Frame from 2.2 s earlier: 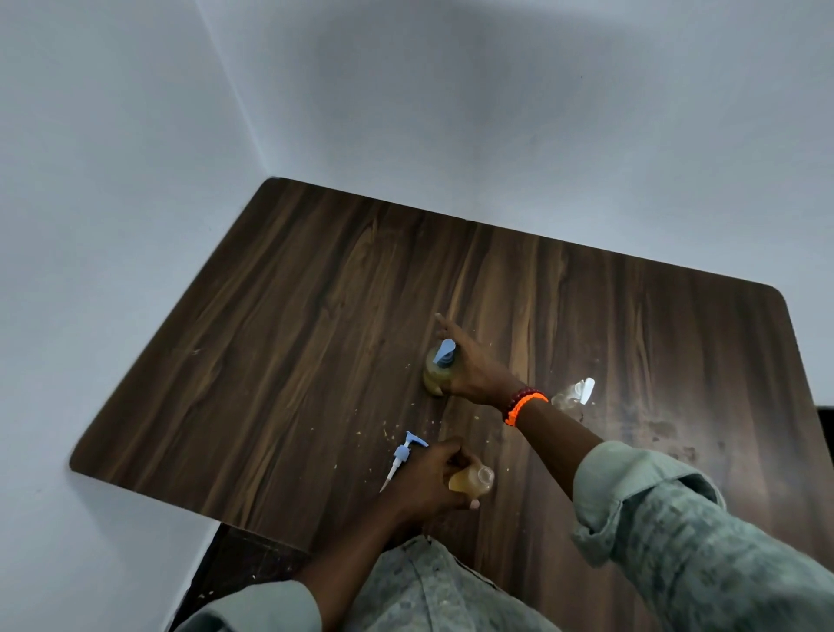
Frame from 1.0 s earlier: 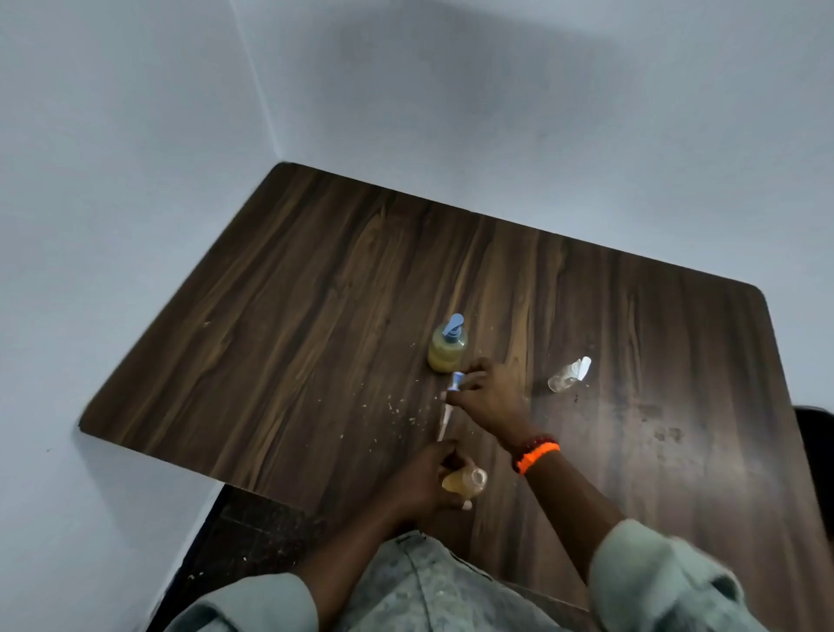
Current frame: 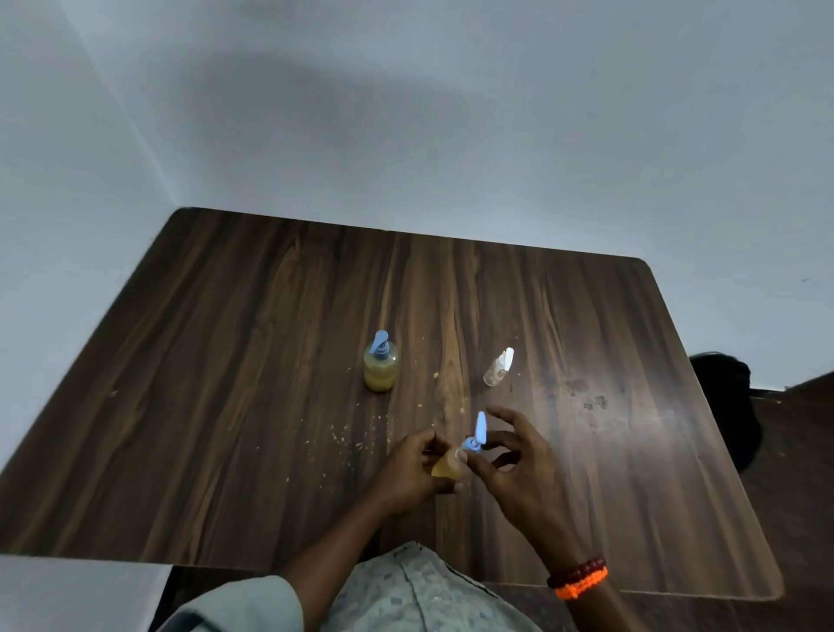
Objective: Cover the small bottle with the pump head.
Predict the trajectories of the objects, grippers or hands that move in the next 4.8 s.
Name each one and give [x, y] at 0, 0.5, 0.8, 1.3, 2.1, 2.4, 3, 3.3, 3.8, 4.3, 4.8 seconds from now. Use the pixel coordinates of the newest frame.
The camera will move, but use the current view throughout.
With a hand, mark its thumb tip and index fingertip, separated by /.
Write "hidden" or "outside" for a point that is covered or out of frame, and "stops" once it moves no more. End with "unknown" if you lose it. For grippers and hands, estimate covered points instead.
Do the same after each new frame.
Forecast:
small bottle of orange liquid: [448, 465] [444, 466] [442, 468] [445, 469] [443, 475] [448, 473] [441, 466] [443, 447] [446, 378] stops
small blue pump head: [474, 439] [468, 445] [468, 450] [467, 456] [467, 462] [469, 464] [460, 449] [460, 426] [452, 366] [451, 359] [451, 359]
left hand: [458, 486]/[450, 457] [460, 478]/[453, 458] [458, 481]/[455, 457] [460, 483]/[458, 461] [459, 494]/[457, 467] [462, 494]/[456, 471] [463, 479]/[452, 455] [460, 448]/[450, 434] [447, 384]/[450, 364] [442, 374]/[448, 356] [441, 397]/[432, 380]
right hand: [463, 454]/[484, 412] [453, 460]/[473, 429] [453, 468]/[499, 403] [452, 470]/[500, 401] [451, 475]/[503, 406] [441, 478]/[491, 405] [450, 459]/[468, 429] [453, 437]/[466, 410] [457, 380]/[456, 357] [449, 364]/[446, 352] [463, 418]/[464, 396]

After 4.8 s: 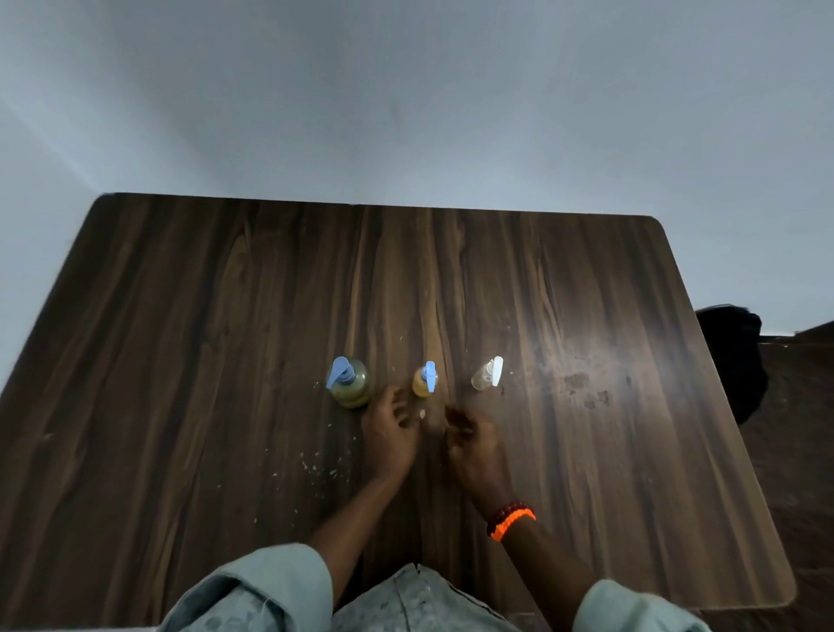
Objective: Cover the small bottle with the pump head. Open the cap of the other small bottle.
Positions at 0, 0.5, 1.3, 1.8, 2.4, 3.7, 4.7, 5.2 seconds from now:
small clear bottle: [483, 378] [481, 380] [483, 469] [466, 521] [453, 538] [448, 533] [452, 522] [466, 522]
white pump head: [495, 370] [495, 369] [502, 448] [486, 517] [467, 534] [374, 504] [352, 526] [354, 519]
left hand: [422, 413]/[411, 392] [482, 395]/[471, 370] [491, 457]/[497, 446] [497, 511]/[473, 491] [470, 522]/[460, 490] [387, 447]/[380, 437] [362, 456]/[331, 452] [364, 411]/[349, 364]
right hand: [447, 435]/[448, 408] [488, 397]/[496, 384] [472, 480]/[468, 474] [450, 539]/[455, 532] [437, 550]/[447, 553] [430, 557]/[442, 559] [432, 543]/[440, 538] [442, 540]/[455, 541]

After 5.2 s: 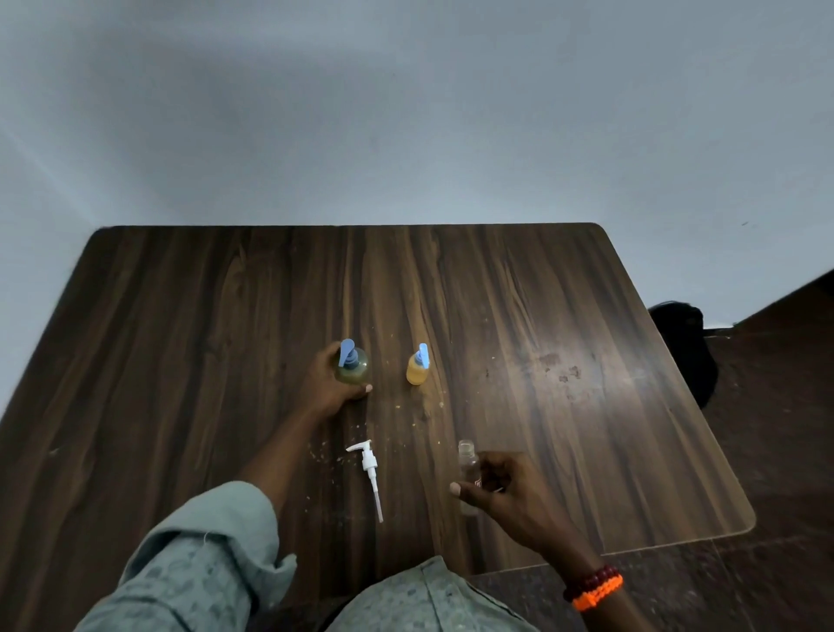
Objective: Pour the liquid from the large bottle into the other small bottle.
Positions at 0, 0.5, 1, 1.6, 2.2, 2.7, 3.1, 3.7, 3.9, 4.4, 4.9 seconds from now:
large greenish pump bottle: [352, 367] [408, 428] [424, 461] [418, 466] [433, 533] [420, 537] [402, 470] [390, 466] [387, 461] stops
small clear bottle: [469, 473] [484, 475] [491, 475] [506, 472] [506, 464] [487, 477] [468, 473] [462, 470] [458, 468] stops
left hand: [367, 394]/[351, 355] [438, 443]/[405, 425] [467, 462]/[408, 431] [447, 479]/[407, 418] [476, 539]/[451, 512] [427, 445]/[445, 497] [431, 435]/[411, 465] [433, 442]/[402, 470] [430, 441]/[393, 466] [437, 440]/[394, 463] [444, 441]/[392, 470]
right hand: [451, 481]/[462, 486] [467, 485]/[480, 494] [476, 483]/[483, 487] [491, 485]/[501, 487] [494, 478]/[504, 482] [477, 490]/[477, 482] [458, 488]/[452, 462] [453, 482]/[448, 456] [450, 480]/[447, 455] [445, 471]/[442, 455] [443, 473]/[442, 453]

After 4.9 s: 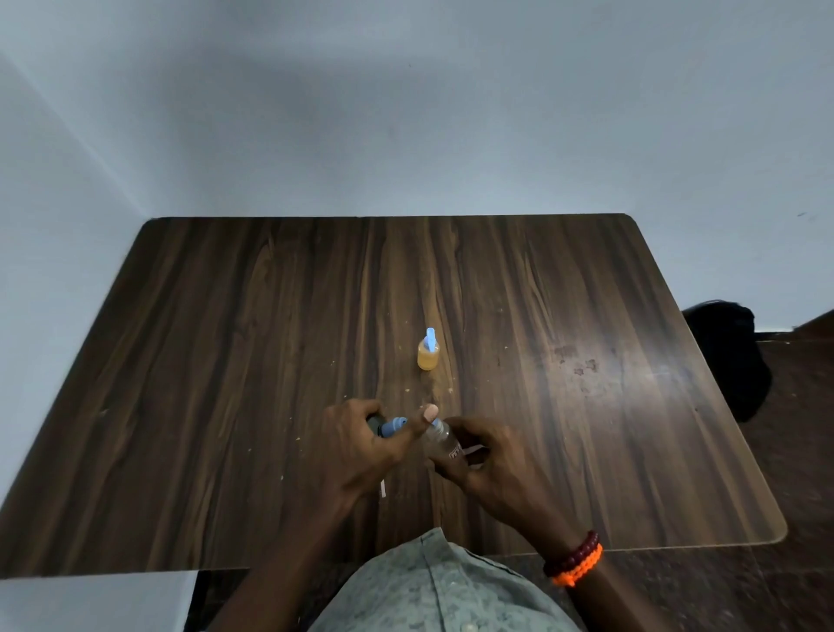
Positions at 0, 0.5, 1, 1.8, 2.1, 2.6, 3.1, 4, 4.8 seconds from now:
left hand: [428, 412]/[386, 441] [429, 409]/[385, 447] [425, 414]/[386, 442] [431, 402]/[384, 433] [440, 400]/[385, 432] [423, 405]/[384, 435] [433, 403]/[382, 436] [430, 411]/[384, 443] [428, 417]/[381, 446]
right hand: [433, 447]/[435, 429] [432, 452]/[436, 427] [429, 453]/[429, 424] [431, 441]/[430, 412] [435, 439]/[435, 409] [430, 444]/[428, 414] stops

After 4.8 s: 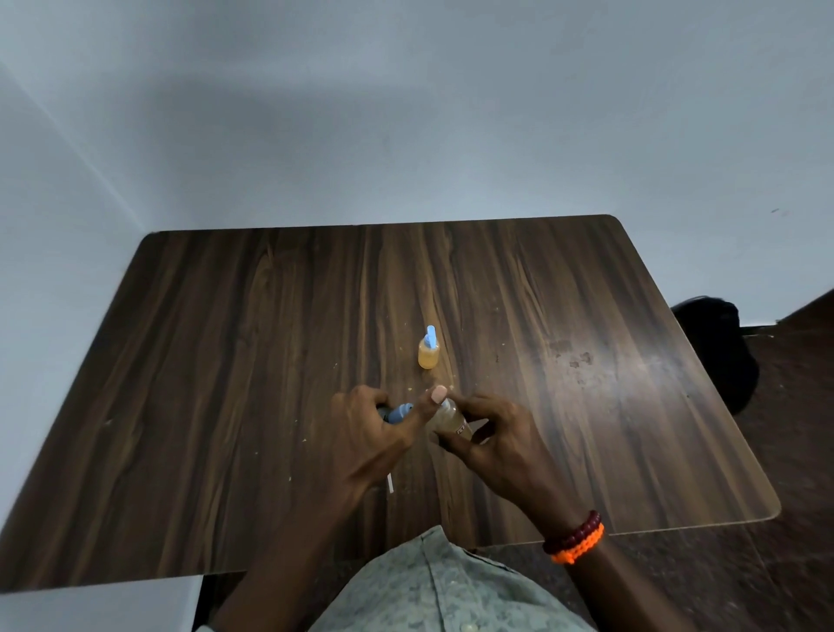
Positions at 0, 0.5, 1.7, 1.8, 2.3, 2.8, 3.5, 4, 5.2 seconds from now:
left hand: [437, 398]/[390, 434] [424, 405]/[391, 429] [429, 387]/[384, 426] [430, 384]/[381, 426] [425, 386]/[384, 427] [426, 386]/[384, 421] [424, 383]/[384, 414] [420, 380]/[382, 420] [412, 386]/[380, 430]
right hand: [438, 430]/[437, 404] [429, 441]/[427, 413] [433, 436]/[428, 403] [436, 431]/[432, 399] [435, 429]/[432, 398] [433, 430]/[427, 399] [430, 426]/[427, 398] [430, 424]/[427, 391] [424, 421]/[417, 401]

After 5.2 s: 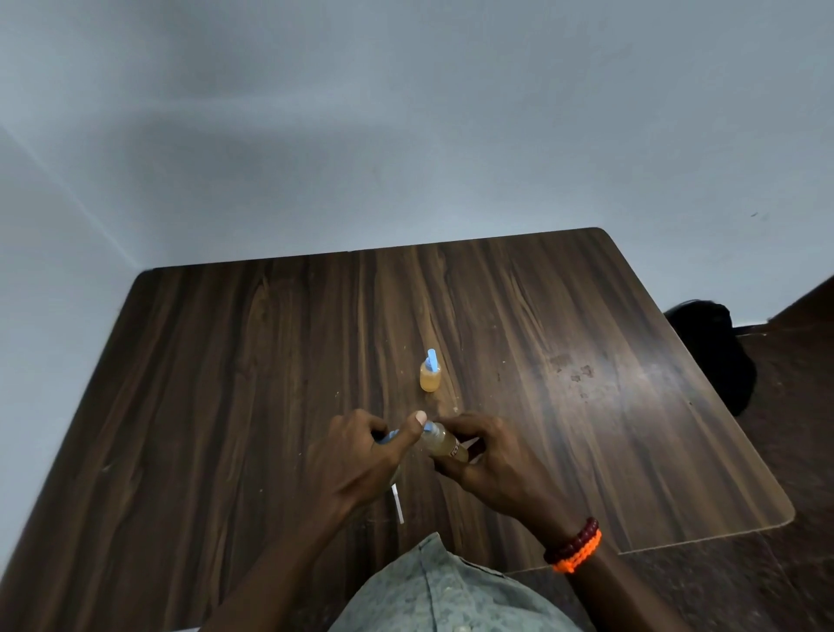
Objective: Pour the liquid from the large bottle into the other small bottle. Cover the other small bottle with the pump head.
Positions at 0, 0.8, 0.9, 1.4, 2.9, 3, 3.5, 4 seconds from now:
large greenish pump bottle: [387, 439] [363, 442] [367, 429] [363, 379] [361, 386] [359, 383] [365, 388] [365, 388]
small clear bottle: [443, 443] [434, 434] [434, 426] [455, 418] [444, 422] [446, 423] [458, 429] [470, 432]
white pump head: [396, 499] [396, 499] [396, 499] [396, 499] [396, 499] [396, 499] [389, 474] [388, 470]
left hand: [419, 416]/[388, 461] [415, 428]/[399, 435] [420, 437]/[404, 427] [397, 376]/[389, 380] [374, 394]/[357, 359] [371, 412]/[357, 387] [392, 450]/[372, 451] [397, 478]/[384, 458]
right hand: [432, 450]/[424, 430] [419, 436]/[415, 421] [422, 434]/[421, 418] [443, 427]/[448, 405] [433, 438]/[432, 409] [436, 438]/[434, 409] [450, 445]/[447, 412] [460, 446]/[456, 418]

